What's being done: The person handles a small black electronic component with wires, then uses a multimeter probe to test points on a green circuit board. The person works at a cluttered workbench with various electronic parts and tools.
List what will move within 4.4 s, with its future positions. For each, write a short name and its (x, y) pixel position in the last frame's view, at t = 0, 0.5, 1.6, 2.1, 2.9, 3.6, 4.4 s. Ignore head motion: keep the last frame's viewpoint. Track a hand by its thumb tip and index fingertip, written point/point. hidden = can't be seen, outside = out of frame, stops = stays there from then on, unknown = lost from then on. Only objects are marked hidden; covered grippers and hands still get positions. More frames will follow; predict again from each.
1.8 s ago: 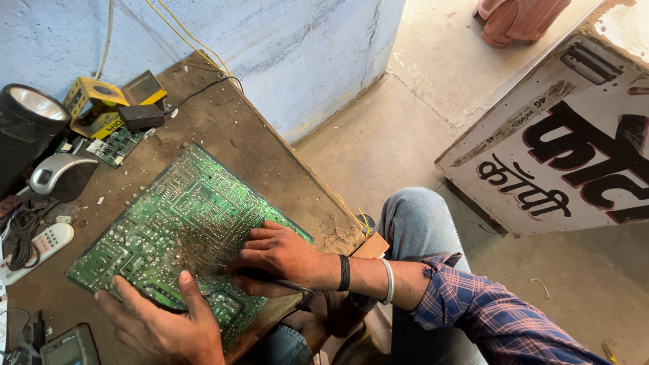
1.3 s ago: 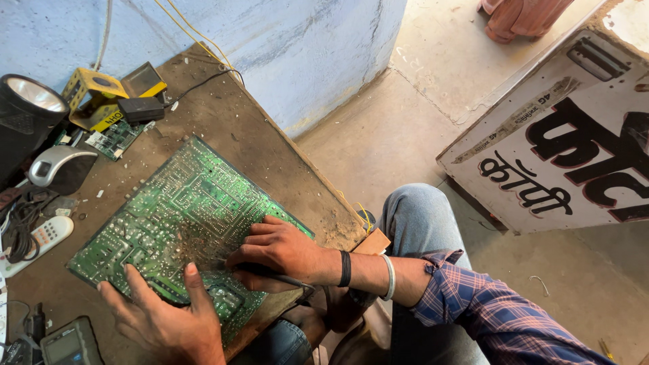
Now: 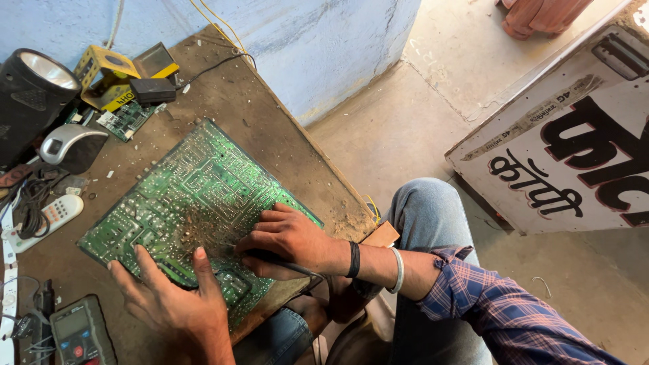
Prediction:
black multimeter probe: (276, 261) (277, 259) (268, 250) (263, 258) (259, 249) (261, 250) (258, 255)
left hand: (202, 249)/(138, 249) (201, 246)/(139, 248) (199, 252)/(136, 261) stops
right hand: (249, 267)/(242, 253) (249, 265)/(242, 251) (251, 252)/(242, 240) (244, 261)/(233, 254) (238, 251)/(227, 244) stops

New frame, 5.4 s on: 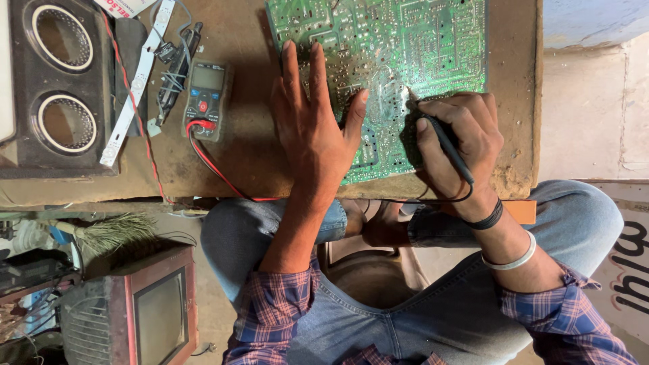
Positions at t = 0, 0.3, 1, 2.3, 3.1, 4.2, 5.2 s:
black multimeter probe: (444, 141) (444, 141) (444, 143) (434, 157) stops
right hand: (425, 121)/(427, 109) (426, 121)/(428, 109) (424, 122)/(427, 110) (406, 140)/(409, 131) stops

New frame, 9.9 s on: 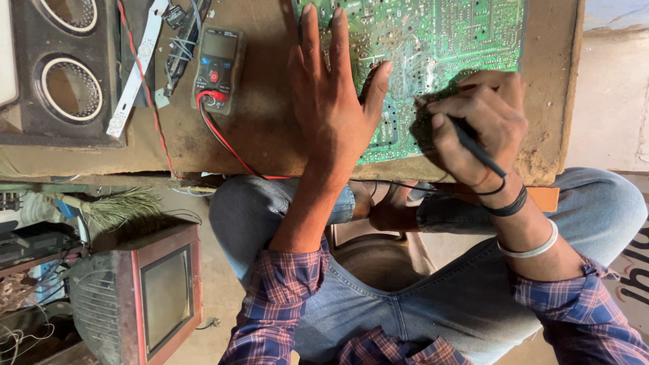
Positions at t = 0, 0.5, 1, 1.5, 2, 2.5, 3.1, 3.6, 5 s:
black multimeter probe: (464, 139) (463, 135) (456, 135) (457, 135) (455, 135) (456, 135) (451, 139) (446, 139) (445, 127)
right hand: (435, 115)/(436, 109) (434, 114)/(435, 104) (429, 117)/(431, 108) (428, 117)/(431, 107) (427, 117)/(431, 106) (427, 116)/(431, 106) (428, 118)/(431, 106) (426, 119)/(429, 107) (417, 119)/(429, 109)

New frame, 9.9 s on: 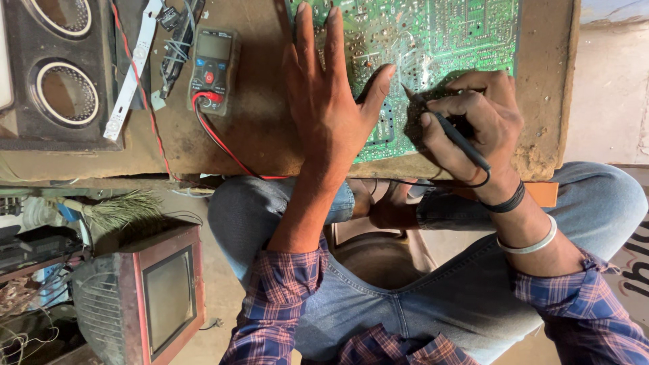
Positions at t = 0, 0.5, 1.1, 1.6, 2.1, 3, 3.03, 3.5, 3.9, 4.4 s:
black multimeter probe: (448, 129) (446, 128) (440, 131) (440, 131) (441, 132) (458, 131) (455, 133) (461, 130) (465, 143) (466, 145)
right hand: (424, 120)/(435, 108) (423, 117)/(433, 108) (420, 121)/(432, 109) (423, 119)/(433, 107) (424, 120)/(434, 109) (433, 119)/(441, 110) (433, 121)/(440, 112) (440, 115)/(439, 97) (439, 132)/(432, 117) (438, 129)/(431, 116)

